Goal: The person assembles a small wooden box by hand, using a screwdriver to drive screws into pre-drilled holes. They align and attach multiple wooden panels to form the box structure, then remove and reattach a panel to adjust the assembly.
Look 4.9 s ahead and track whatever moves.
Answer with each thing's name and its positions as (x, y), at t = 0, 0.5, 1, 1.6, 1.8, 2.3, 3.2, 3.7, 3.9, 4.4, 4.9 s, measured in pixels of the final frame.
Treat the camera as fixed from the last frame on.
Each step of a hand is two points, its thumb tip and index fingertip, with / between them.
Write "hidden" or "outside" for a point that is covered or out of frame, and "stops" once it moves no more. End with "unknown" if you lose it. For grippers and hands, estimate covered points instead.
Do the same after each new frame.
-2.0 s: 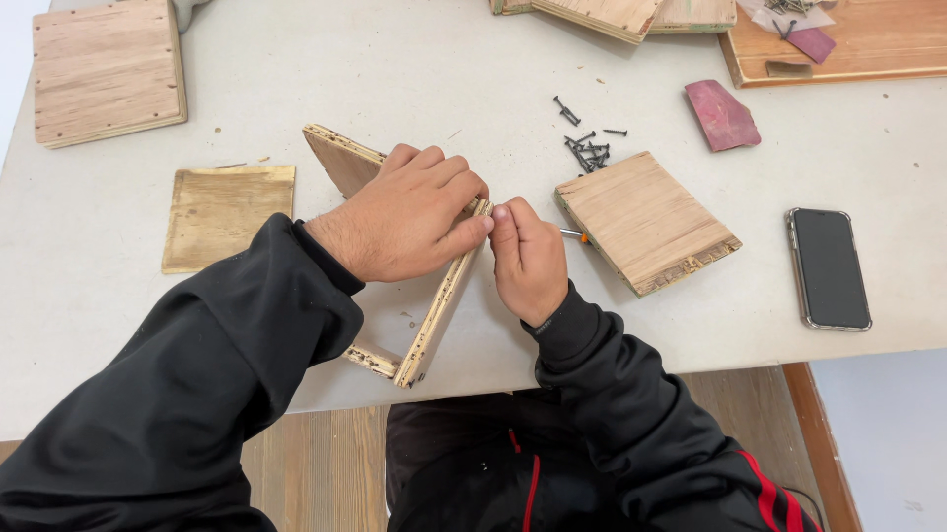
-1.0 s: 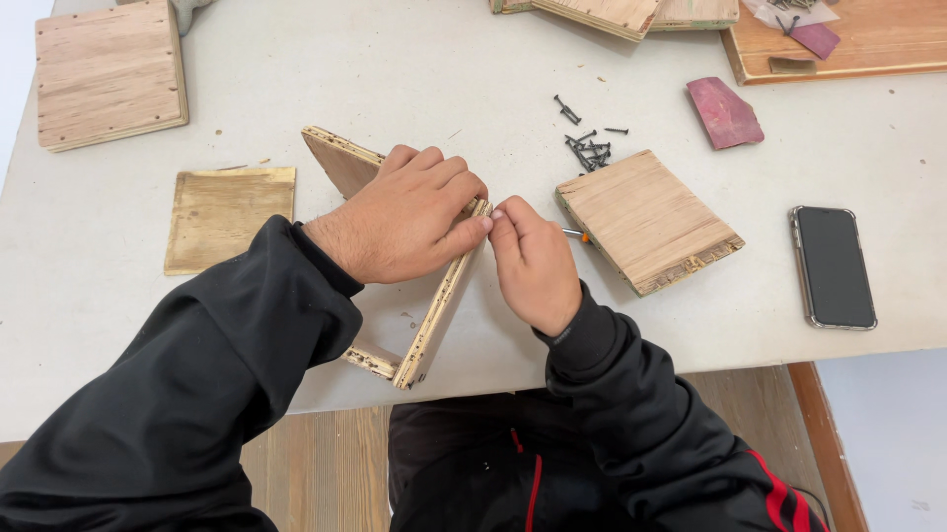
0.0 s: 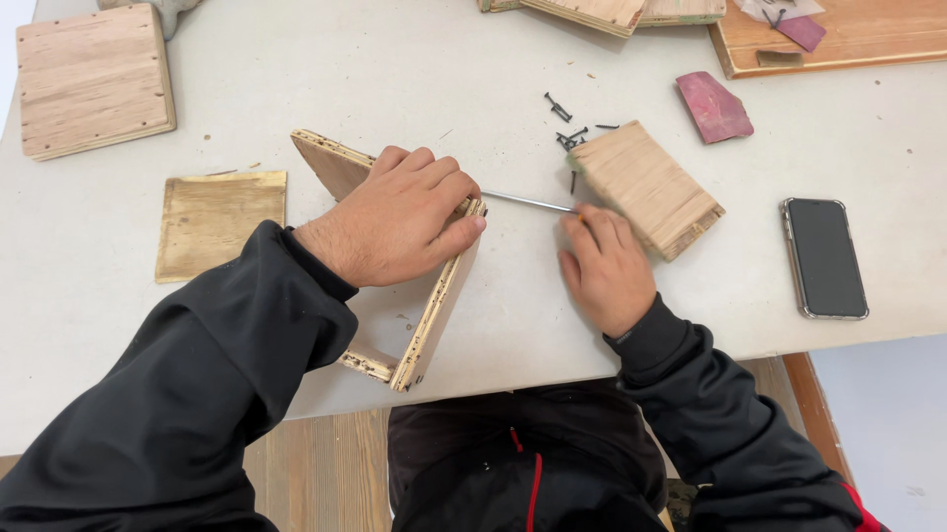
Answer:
orange and dark blue screwdriver: (568, 210) (576, 227) (579, 202) (619, 250) (617, 272) (598, 268) (635, 261) (632, 263) (629, 263) stops
left hand: (484, 218)/(463, 206) (473, 210)/(463, 210) (472, 210)/(465, 206) (470, 212)/(462, 207) (471, 212)/(464, 208) (472, 210)/(465, 206) (451, 213)/(465, 205) (431, 209)/(467, 210) (443, 211)/(461, 220) (446, 206)/(458, 216) (446, 203)/(462, 217)
right hand: (563, 253)/(559, 227) (595, 241)/(587, 214) (589, 220)/(596, 198) (629, 286)/(636, 255) (643, 295)/(646, 264) (630, 290)/(627, 259) (742, 298)/(759, 260) (755, 273)/(712, 272) (707, 312)/(741, 280) (696, 319)/(727, 289) (703, 321)/(721, 288)

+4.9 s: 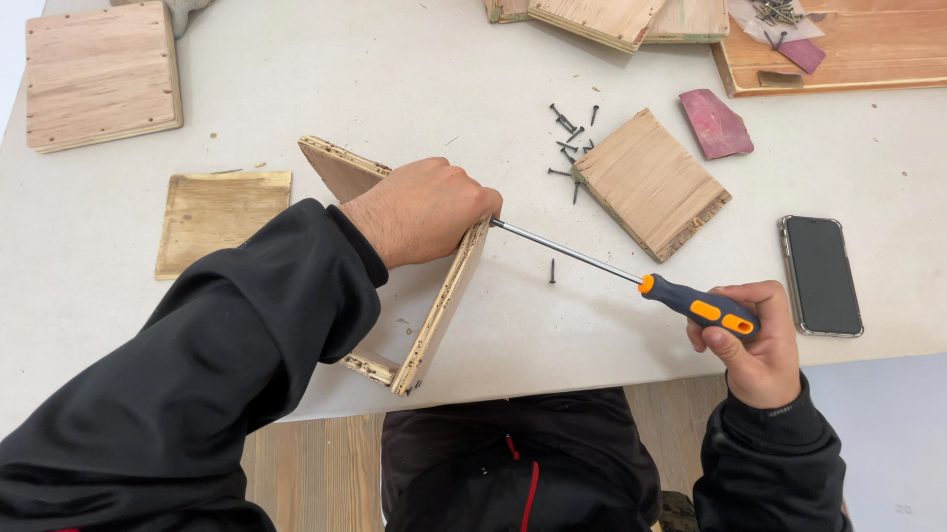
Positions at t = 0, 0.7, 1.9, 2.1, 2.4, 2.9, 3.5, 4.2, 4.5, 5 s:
orange and dark blue screwdriver: (633, 279) (654, 269) (590, 240) stops
black screw: (552, 272) (552, 272) (552, 272) (552, 272) (552, 272) (552, 272) (552, 272) (521, 266) (506, 252) (502, 250)
left hand: (457, 208)/(471, 222) (464, 210)/(478, 227) (477, 225)/(483, 232) (477, 228)/(483, 234) (469, 225)/(481, 230) (478, 229)/(503, 233) (477, 228)/(496, 236) stops
right hand: (708, 332)/(726, 300) (764, 287)/(739, 311) (479, 267)/(474, 251) (478, 267)/(473, 252) (479, 267)/(477, 253) (481, 267)/(482, 257) (569, 267)/(569, 247) (523, 279)/(520, 249) (517, 252)/(523, 240) (508, 251)/(513, 252)

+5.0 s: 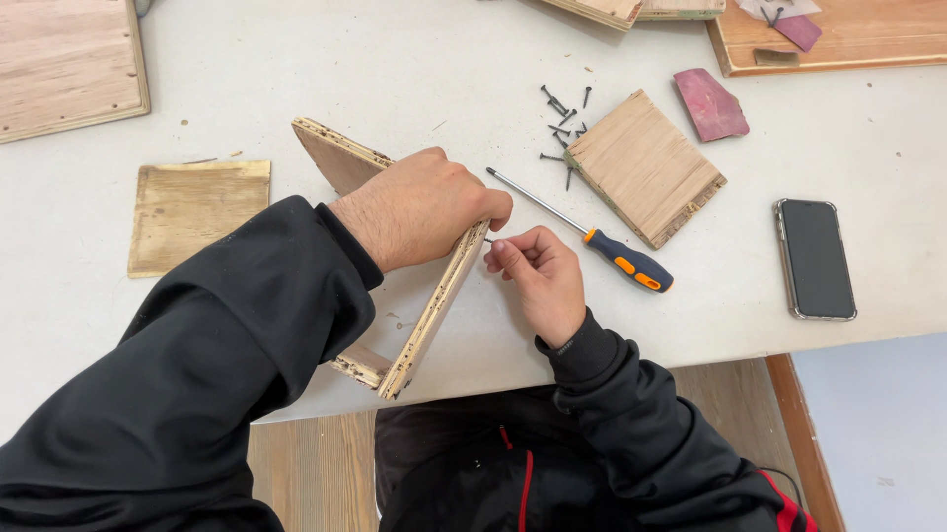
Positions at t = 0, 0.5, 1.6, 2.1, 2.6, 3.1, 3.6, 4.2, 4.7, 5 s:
partly assembled wooden box: (401, 273) (399, 273) (401, 272) (400, 271) (400, 271) (402, 271) (400, 274) (396, 268) (395, 250) (395, 249)
orange and dark blue screwdriver: (582, 231) (582, 231) (582, 231) (582, 231) (582, 231) (582, 231) (582, 231) (616, 261) (606, 260) (606, 262)
black screw: (491, 241) (491, 242) (490, 242) (489, 241) (489, 241) (490, 242) (489, 243) (484, 235) (479, 217) (478, 217)
left hand: (461, 218)/(483, 225) (459, 215)/(483, 224) (460, 214)/(486, 224) (459, 216)/(485, 226) (460, 217)/(484, 228) (462, 218)/(486, 228) (461, 220)/(485, 227) (454, 215)/(479, 220) (443, 195)/(471, 201) (443, 196)/(471, 200)
right hand: (498, 242)/(503, 243) (516, 223)/(490, 264) (497, 244)/(482, 261) (502, 237)/(478, 265) (494, 248)/(485, 254) (497, 245)/(484, 259) (572, 268)/(592, 247) (674, 292)/(683, 264) (670, 291)/(673, 265) (672, 290)/(674, 266)

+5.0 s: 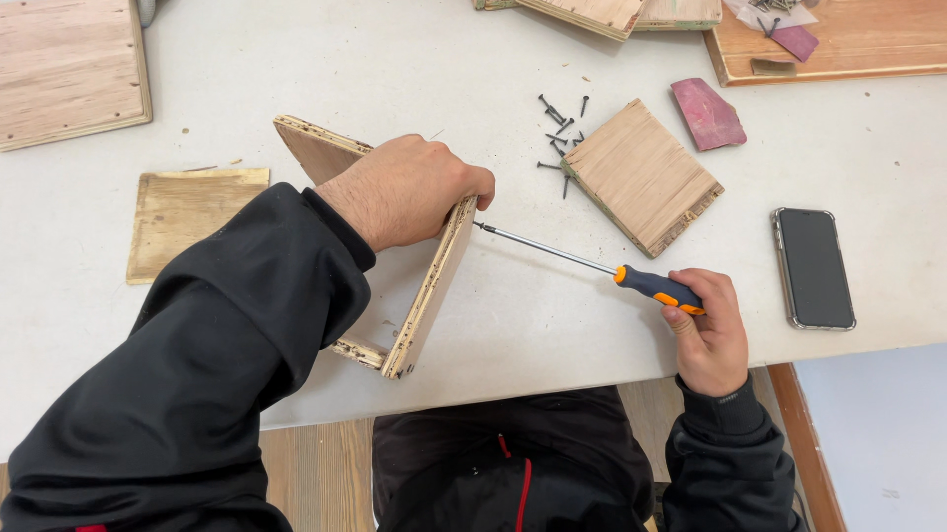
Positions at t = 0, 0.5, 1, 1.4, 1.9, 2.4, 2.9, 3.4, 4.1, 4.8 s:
right hand: (672, 298)/(674, 274) (712, 293)/(689, 278) (700, 299)/(704, 276) (725, 289)/(688, 286) (701, 296)/(712, 278) (701, 293)/(709, 279) (695, 299)/(703, 277) (701, 291)/(709, 275) (709, 282)/(679, 294) (694, 294)/(696, 282)

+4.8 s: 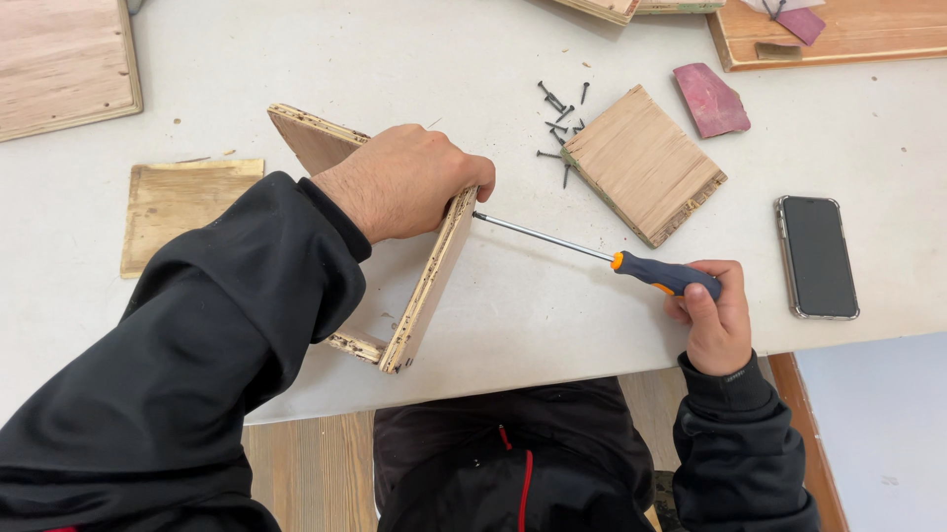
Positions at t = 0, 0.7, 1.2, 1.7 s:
right hand: (696, 285)/(698, 272) (711, 273)/(685, 279) (666, 290)/(692, 264) (650, 303)/(680, 271)

